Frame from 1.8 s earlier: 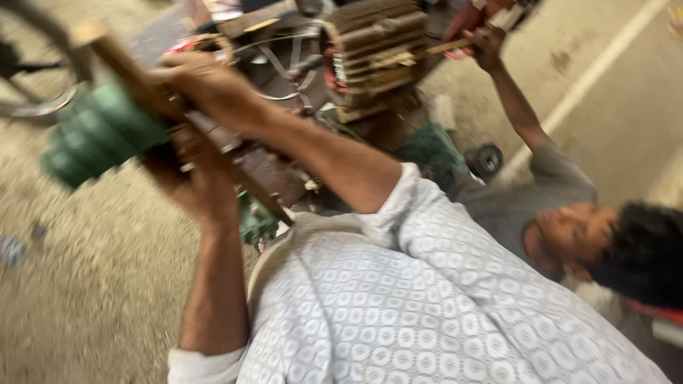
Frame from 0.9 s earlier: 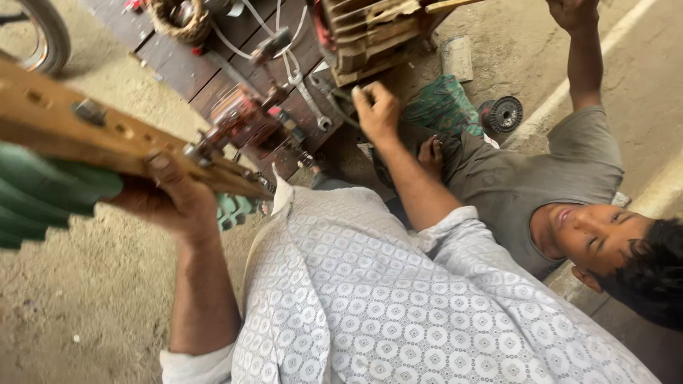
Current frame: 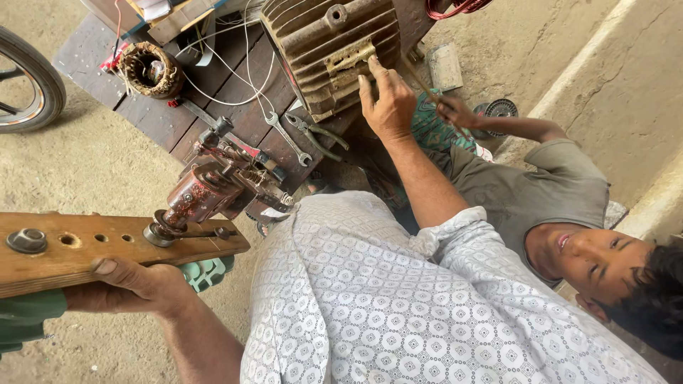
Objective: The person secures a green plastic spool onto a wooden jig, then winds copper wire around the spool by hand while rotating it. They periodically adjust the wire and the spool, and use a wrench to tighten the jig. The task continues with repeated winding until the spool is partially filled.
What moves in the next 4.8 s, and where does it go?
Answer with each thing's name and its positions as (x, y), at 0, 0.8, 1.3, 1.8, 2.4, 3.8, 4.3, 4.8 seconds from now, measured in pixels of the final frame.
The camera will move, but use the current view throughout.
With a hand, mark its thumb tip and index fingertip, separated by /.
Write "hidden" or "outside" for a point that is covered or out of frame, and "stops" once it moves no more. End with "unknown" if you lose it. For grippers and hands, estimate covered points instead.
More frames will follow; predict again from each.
green stepped plastic spool: (23, 318) (35, 314) (27, 315) (86, 263) (82, 252) (109, 238) (114, 232) (105, 223)
wooden jig board with holes: (117, 247) (115, 242) (100, 239) (144, 207) (137, 203) (153, 198) (154, 190) (149, 185)
green stepped plastic spool: (207, 272) (217, 269) (220, 264) (239, 257) (234, 258) hidden hidden (182, 284)
silver wrench: (288, 139) (288, 139) (288, 139) (304, 124) (326, 146) (225, 185) (197, 147) (161, 97)
left hand: (100, 264)/(31, 285) (117, 260)/(57, 276) (141, 250)/(97, 256) (189, 221)/(146, 220) (187, 210)/(145, 203) (199, 208)/(179, 210) (202, 201)/(181, 209) (194, 198)/(175, 200)
right hand: (362, 76)/(371, 55) (326, 151)/(336, 138) (321, 155)/(326, 139) (310, 157)/(317, 145) (325, 161)/(328, 159) (233, 255)/(230, 257) unknown

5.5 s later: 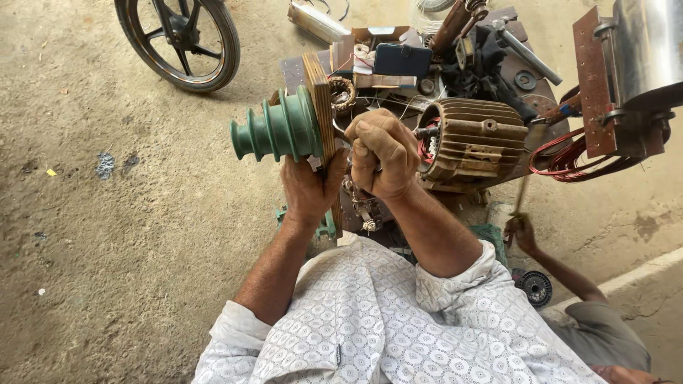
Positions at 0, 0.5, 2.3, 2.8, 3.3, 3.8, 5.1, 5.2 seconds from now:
green stepped plastic spool: (277, 128) (273, 125) (252, 114) (207, 121) (227, 118) (220, 139) hidden hidden
wooden jig board with holes: (323, 123) (325, 121) (307, 121) (273, 142) (289, 146) (277, 134) (221, 133) (222, 136)
green stepped plastic spool: (320, 224) (320, 237) (297, 244) (281, 248) (294, 245) (291, 234) (210, 197) (210, 197)
silver wrench: (350, 139) (358, 106) (431, 68) (386, 206) (376, 201) (357, 186) stops
left hand: (344, 151)/(322, 135) (346, 154)/(316, 135) (327, 149)/(292, 126) (296, 158)/(263, 139) (313, 158)/(277, 137) (307, 173)/(260, 147) (227, 128)/(178, 89) (225, 127)/(177, 86)
right hand: (362, 134)/(364, 121) (395, 138)/(401, 108) outside/(482, 13) (407, 173)/(405, 177) (374, 205)/(377, 198) (369, 243)/(374, 240) (340, 356)/(361, 356) (338, 365)/(360, 363)

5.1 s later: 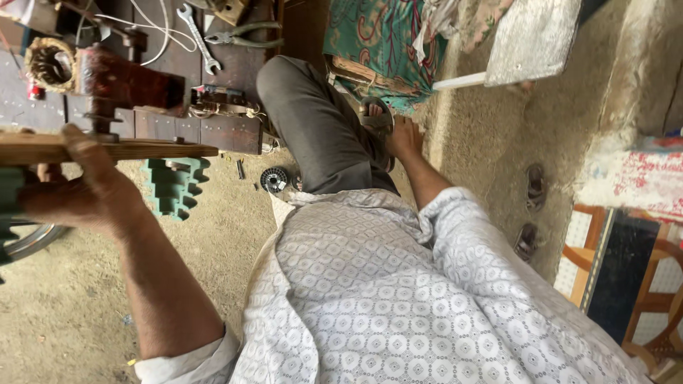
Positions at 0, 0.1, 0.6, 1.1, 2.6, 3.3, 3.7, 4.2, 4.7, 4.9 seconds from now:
green stepped plastic spool: hidden hidden hidden hidden (86, 131) outside stops
wooden jig board with holes: (91, 147) (97, 149) (113, 151) (107, 155) hidden hidden hidden hidden outside outside
green stepped plastic spool: (173, 186) (174, 187) (181, 187) (185, 188) hidden hidden hidden hidden (143, 113) (143, 113)
thin copper wire: hidden hidden hidden hidden hidden (303, 187) (390, 236) (361, 303) (330, 378) (323, 381)
left hand: (81, 135)/(13, 171) (79, 137)/(8, 171) (97, 149)/(25, 178) (84, 154)/(22, 187) (180, 93)/(156, 87) (135, 194)/(117, 182) (93, 153)/(88, 138) (106, 174)/(111, 166) (124, 200)/(129, 186) (137, 215)/(144, 203)
right hand: (386, 135)/(394, 116) (392, 140)/(400, 120) (367, 109)/(374, 85) (378, 120)/(381, 121) (283, 160)/(274, 158) (312, 181)/(318, 184) (417, 242)/(423, 238) outside outside outside

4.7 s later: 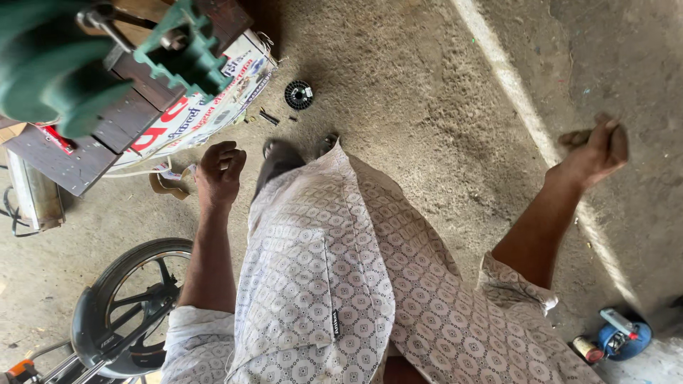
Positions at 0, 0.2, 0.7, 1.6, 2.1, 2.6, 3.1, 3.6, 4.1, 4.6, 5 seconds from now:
green stepped plastic spool: (51, 69) (51, 69) (51, 69) (51, 69) (51, 69) (51, 69) (51, 69) (6, 30) (66, 13) (84, 15) (69, 21)
wooden jig board with holes: (112, 21) (112, 21) (112, 21) (112, 21) (112, 21) (112, 21) (112, 21) outside outside outside outside
thin copper wire: (528, 137) (531, 126) (467, 181) (127, 201) (109, 172) (104, 149) (132, 60) (104, 107) (33, 28) outside outside
left hand: (243, 156)/(234, 147) (262, 162)/(256, 153) (273, 148)/(270, 136) (175, 202)/(185, 203) outside outside (39, 90)/(61, 82) (104, 71)/(127, 73) outside outside outside
right hand: (613, 121)/(594, 118) (624, 125)/(602, 123) (522, 178)/(501, 169) (99, 218)/(72, 201) (181, 194)/(185, 190) (300, 143)/(292, 140) outside (63, 118)/(117, 9) (105, 46)/(135, 51) (133, 64)/(170, 51) (111, 44)/(150, 49)

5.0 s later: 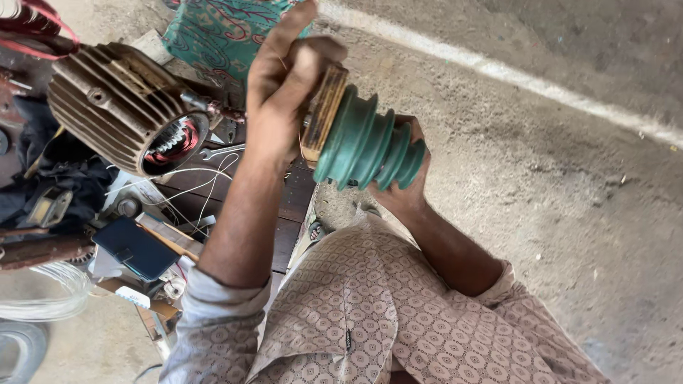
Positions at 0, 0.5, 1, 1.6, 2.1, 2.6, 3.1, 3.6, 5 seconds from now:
green stepped plastic spool: (368, 144) (362, 138) (376, 120) (356, 122) (356, 118) (354, 109) (353, 114) (355, 111) (352, 97)
wooden jig board with holes: (323, 115) (321, 91) (335, 85) (302, 108) (295, 143) (296, 130) (292, 142) (293, 139) (296, 122)
green stepped plastic spool: hidden hidden hidden (340, 179) (325, 183) (332, 182) stops
thin copper wire: (354, 119) (378, 146) (362, 157) (356, 146) (342, 173) (349, 153) (355, 136) (359, 124) (361, 123)
left hand: (305, 60)/(313, 20) (310, 150)/(318, 63) (342, 134)/(333, 55) (319, 110)/(304, 66) (318, 90)/(317, 70) (315, 98)/(301, 35) (315, 86)/(311, 51) (320, 87)/(316, 46) (315, 81)/(301, 18)
right hand: (363, 156)/(382, 148) (356, 162)/(379, 144) (377, 139)/(374, 139) (340, 187)/(341, 197) (334, 232)/(339, 245) unknown

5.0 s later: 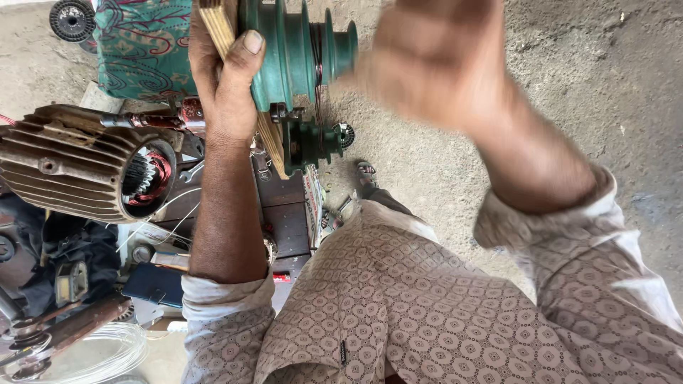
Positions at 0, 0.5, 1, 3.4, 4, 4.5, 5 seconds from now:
left hand: (254, 50)/outside (257, 51)/(232, 5) (252, 47)/outside (245, 45)/outside (247, 43)/outside (248, 47)/(228, 11) (243, 47)/outside
right hand: (358, 80)/(390, 80) (331, 169)/(346, 183) (321, 28)/(340, 43) (331, 15)/(341, 29) (342, 140)/(362, 150) (329, 146)/(340, 160) unknown

